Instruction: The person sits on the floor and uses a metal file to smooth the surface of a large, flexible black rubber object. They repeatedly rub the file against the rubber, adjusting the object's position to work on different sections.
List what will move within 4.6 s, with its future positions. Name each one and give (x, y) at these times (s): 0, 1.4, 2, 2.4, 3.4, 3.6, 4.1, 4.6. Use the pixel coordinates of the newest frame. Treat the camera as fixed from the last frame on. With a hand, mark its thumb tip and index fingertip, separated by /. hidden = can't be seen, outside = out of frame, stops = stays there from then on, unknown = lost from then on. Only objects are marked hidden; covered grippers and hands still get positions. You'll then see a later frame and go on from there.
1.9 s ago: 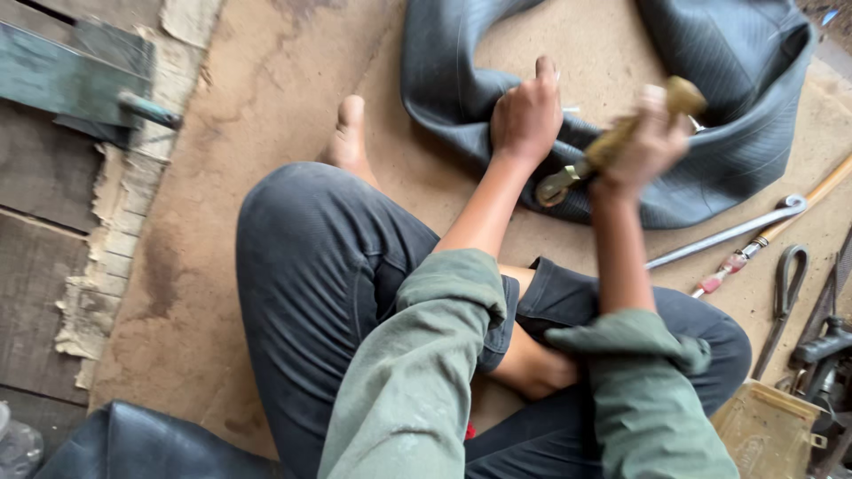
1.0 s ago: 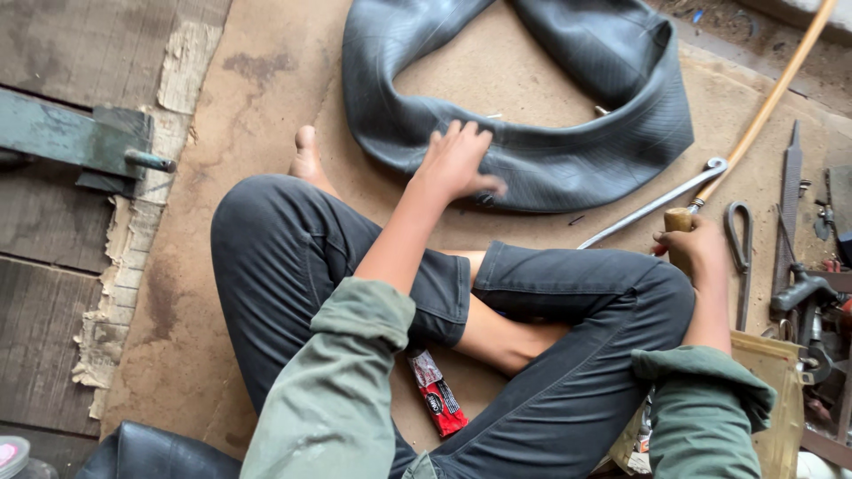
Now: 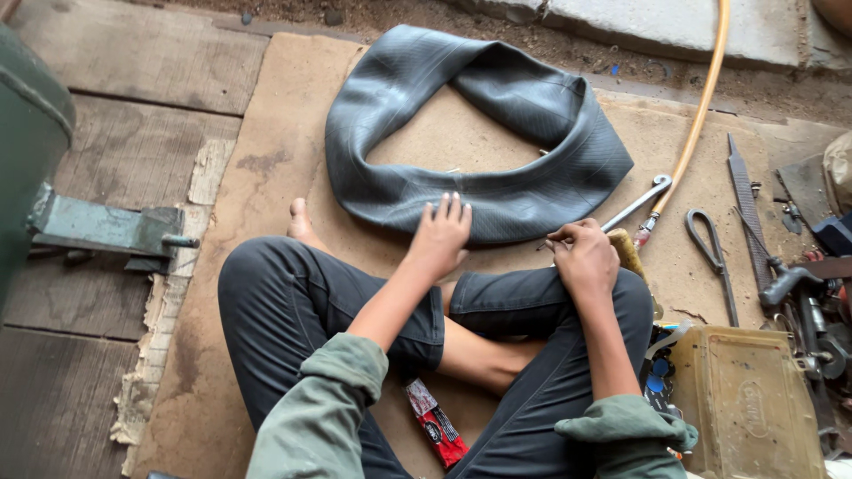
black rubber inner tube: (477, 202) (444, 42) (412, 232) (424, 237) (381, 232) (384, 236) (376, 240) (376, 229)
left hand: (461, 254)/(463, 206) (483, 19)/outside (368, 261)/(392, 245) (371, 260)/(395, 254) (486, 217)/(475, 210) (503, 229)/(500, 213) (483, 224)/(472, 219) (485, 155)/(485, 155)
right hand: (548, 241)/(554, 238) (547, 225)/(564, 230) (547, 214)/(561, 211) (510, 153)/(543, 130) (487, 242)/(488, 245) (477, 260)/(482, 251) (504, 186)/(520, 177) (532, 169)/(529, 177)

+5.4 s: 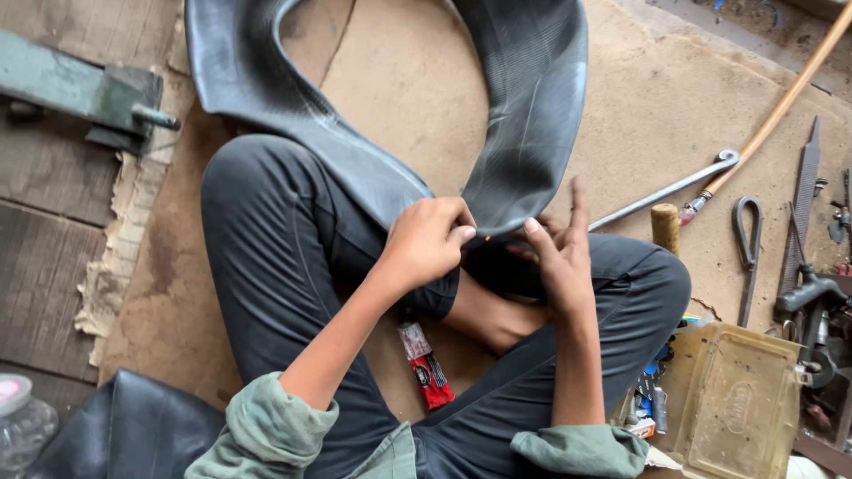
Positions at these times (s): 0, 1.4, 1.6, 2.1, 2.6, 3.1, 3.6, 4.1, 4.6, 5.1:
black rubber inner tube: (406, 193) (385, 186) (384, 182) (375, 180) (377, 173) (372, 170) (393, 196) (394, 201) (390, 190) (371, 199)
wooden-handled patch roller: (666, 232) (666, 232) (666, 232) (666, 232) (685, 242) (750, 275) stops
thin reddish stick: (487, 238) (659, 212) (689, 178) (626, 161) (579, 150) stops
left hand: (469, 230)/(467, 228) (461, 219)/(454, 217) (461, 216)/(454, 216) (457, 214)/(445, 219) (460, 210)/(449, 214) (461, 199)/(450, 204) (474, 216)/(455, 219) (482, 219)/(461, 221) (485, 217)/(482, 219) (451, 206)/(448, 213)
right hand: (532, 225)/(568, 183) (688, 202)/(674, 193) (704, 164)/(694, 158) (780, 200)/(780, 194) (678, 263)/(690, 259) (778, 287)/(785, 284) (609, 473)/outside outside outside outside

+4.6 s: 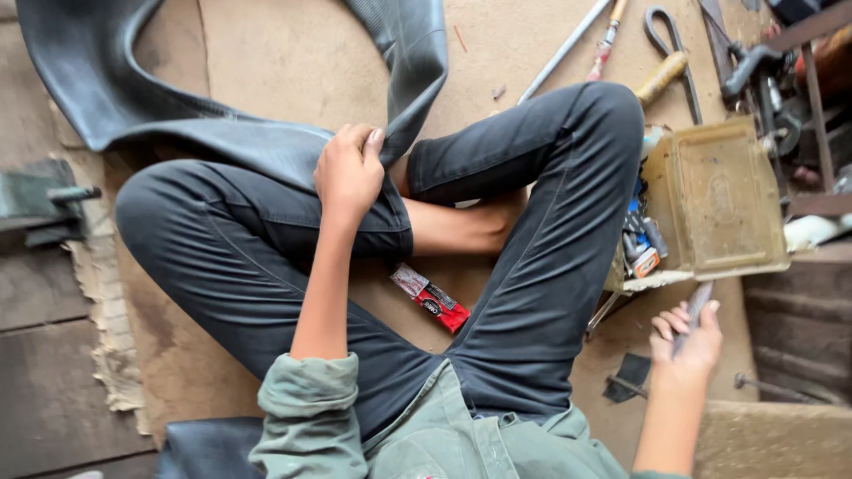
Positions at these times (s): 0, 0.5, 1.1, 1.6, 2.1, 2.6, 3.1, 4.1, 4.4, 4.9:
black rubber inner tube: (273, 146) (261, 165) (267, 160) (262, 159) (254, 157) (262, 163) (263, 167) (260, 184) (246, 171) (267, 168)
coarse flat metal file: (692, 314) (618, 298) (309, 184) (228, 116) (196, 99) (224, 108) (405, 157) (418, 339) stops
left hand: (377, 131)/(377, 136) (340, 134)/(343, 144) (328, 133)/(336, 148) (321, 139)/(328, 142) (332, 143)/(335, 144) (343, 151)/(344, 154) (342, 151)/(347, 149) (354, 188)/(359, 178) (363, 161)/(360, 156) (369, 156)/(363, 138)
right hand: (715, 307)/(690, 310) (648, 322)/(670, 279) (422, 255)/(428, 196) (389, 191)/(391, 133) (375, 162)/(379, 108) (381, 181)/(385, 128) (490, 221)/(498, 178) (426, 207)/(414, 179) (373, 166)/(363, 160) (378, 160)/(380, 148)

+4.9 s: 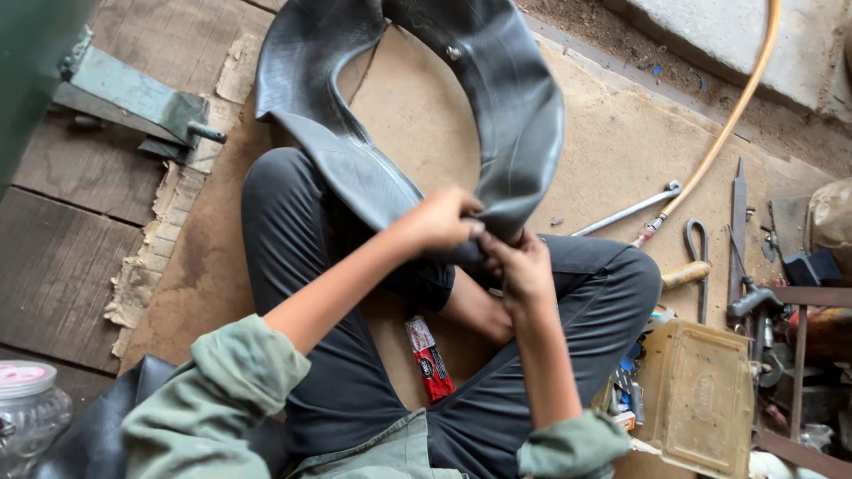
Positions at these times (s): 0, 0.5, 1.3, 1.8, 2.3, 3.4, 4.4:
black rubber inner tube: (399, 200) (396, 201) (409, 203) (389, 202) (396, 211) (397, 214) (414, 229)
left hand: (481, 226)/(482, 211) (489, 237)/(498, 224) (428, 274)/(435, 256) (412, 237)/(396, 218) (407, 264)/(403, 241) (434, 286)/(446, 255) (494, 286)/(506, 268)
right hand: (487, 233)/(491, 224) (494, 243)/(495, 221) (474, 280)/(470, 243) (442, 235)/(448, 221) (451, 232)/(475, 211) (447, 208)/(463, 200) (473, 201)/(498, 207)

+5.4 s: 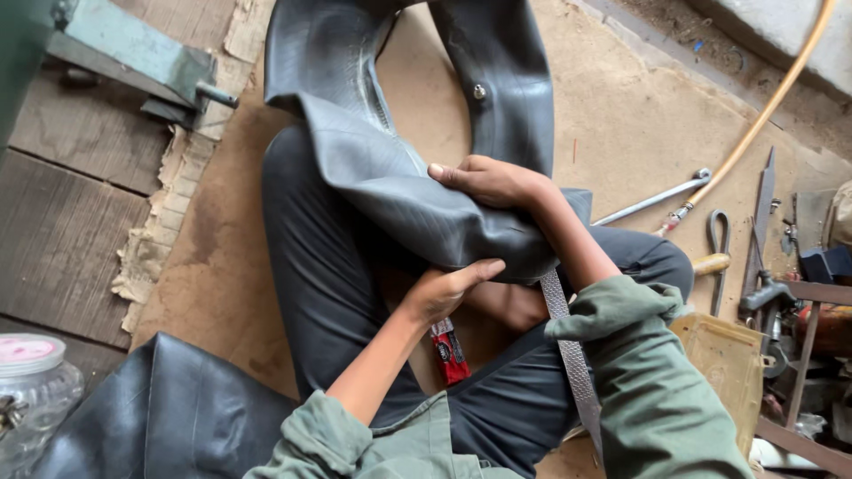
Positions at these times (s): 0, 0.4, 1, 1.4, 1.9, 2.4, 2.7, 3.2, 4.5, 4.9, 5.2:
black rubber inner tube: (419, 202) (414, 185) (409, 182) (421, 183) (438, 179) (435, 183) (430, 190) (421, 203) (413, 196) (413, 179) (416, 172)
coarse flat metal file: (570, 353) (570, 353) (570, 353) (570, 353) (545, 336) (583, 303) (509, 219) (573, 196) (510, 55) (468, 129) (477, 69)
left hand: (496, 266)/(506, 240) (455, 234)/(459, 213) (490, 250)/(496, 225) (486, 256)/(504, 235) (460, 217)/(495, 215) (474, 223)/(502, 218) (487, 240)/(512, 243) (483, 270)/(469, 251) (463, 260)/(453, 234) (475, 237)/(480, 213) (486, 222)/(500, 205)
right hand: (433, 170)/(463, 207) (441, 145)/(474, 174) (448, 124)/(461, 170) (495, 125)/(500, 134) (553, 390)/(572, 393) (560, 409)/(571, 382) (500, 316)/(525, 276) (545, 312)/(579, 272) (507, 171)/(515, 163) (485, 180)/(485, 176) (500, 145)/(507, 141)

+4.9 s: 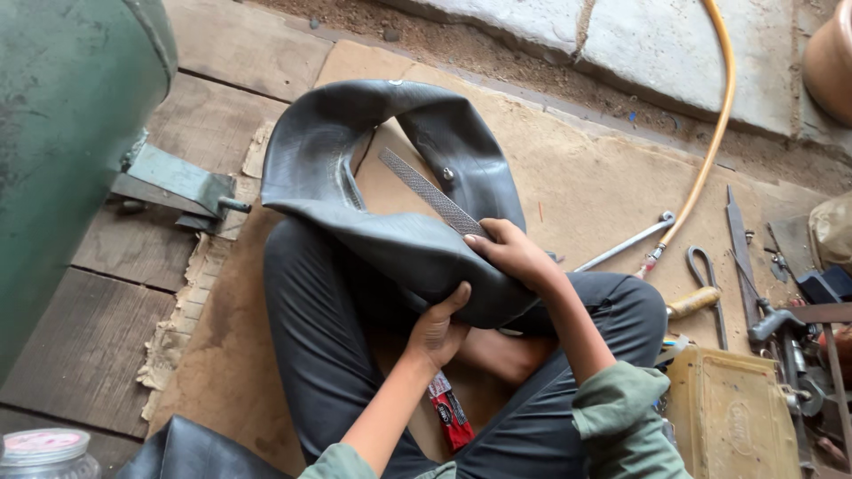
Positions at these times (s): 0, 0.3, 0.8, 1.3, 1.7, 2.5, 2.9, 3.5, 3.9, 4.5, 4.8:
black rubber inner tube: (406, 246) (409, 240) (415, 253) (425, 246) (414, 240) (413, 243) (414, 240) (410, 245) stops
coarse flat metal file: (437, 200) (436, 156) (598, 225) (504, 243) (513, 316) (484, 241) (496, 317) (522, 230) (555, 225) (552, 237) (542, 216)
left hand: (465, 290)/(470, 269) (474, 275)/(488, 260) (474, 292)/(483, 272) (478, 295)/(482, 278) (470, 286)/(474, 269) (470, 286)/(492, 295) (467, 279)/(485, 270) (460, 290)/(461, 268) (453, 290)/(447, 271) (465, 287)/(454, 269) (473, 290)/(468, 269)
right hand: (466, 239)/(470, 237) (474, 209)/(482, 205) (576, 340)/(581, 320) (508, 334)/(526, 293) (513, 398)/(534, 357) (496, 320)/(511, 285) (509, 401)/(530, 362) (536, 315)/(557, 276) (544, 314)/(544, 304) (538, 322)/(536, 316) (523, 301)/(534, 304)

